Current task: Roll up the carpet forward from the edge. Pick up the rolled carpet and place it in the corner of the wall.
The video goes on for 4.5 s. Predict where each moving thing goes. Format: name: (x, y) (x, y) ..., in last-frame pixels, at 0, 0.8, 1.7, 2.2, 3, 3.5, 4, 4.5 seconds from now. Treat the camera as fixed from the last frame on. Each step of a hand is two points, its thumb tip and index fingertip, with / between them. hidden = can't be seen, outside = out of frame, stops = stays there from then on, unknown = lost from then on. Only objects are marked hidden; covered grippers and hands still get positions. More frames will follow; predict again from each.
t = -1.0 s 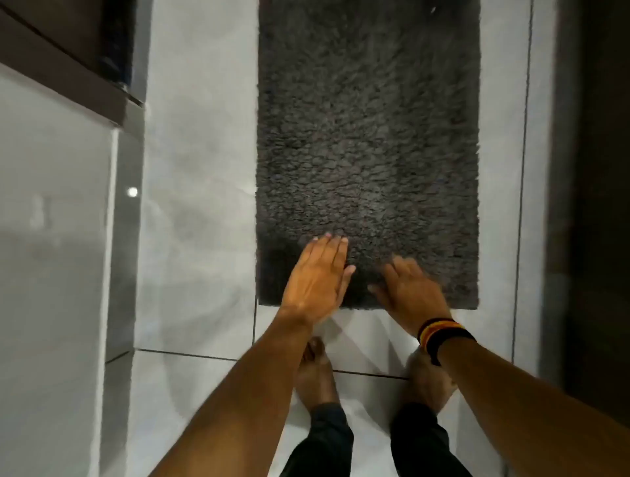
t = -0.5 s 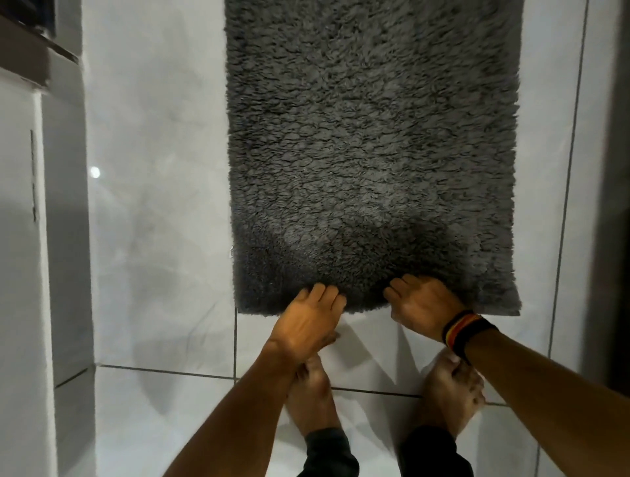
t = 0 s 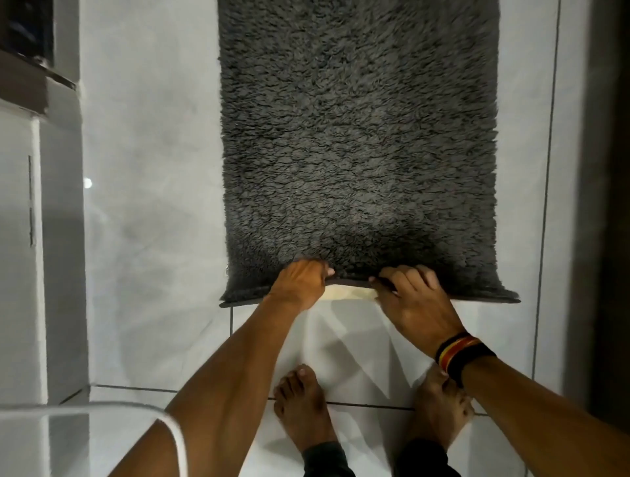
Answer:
dark grey shaggy carpet with cream backing: (361, 152) (359, 120) (367, 50) (364, 10) outside outside outside outside
left hand: (325, 271)/(323, 271) (322, 263)/(321, 251) (357, 209)/(338, 171) (348, 161)/(331, 123) (341, 16)/outside outside outside outside
right hand: (389, 295)/(381, 276) (379, 259)/(370, 251) (377, 235)/(390, 194) (362, 140)/(387, 102) (366, 59)/(391, 28) outside outside outside

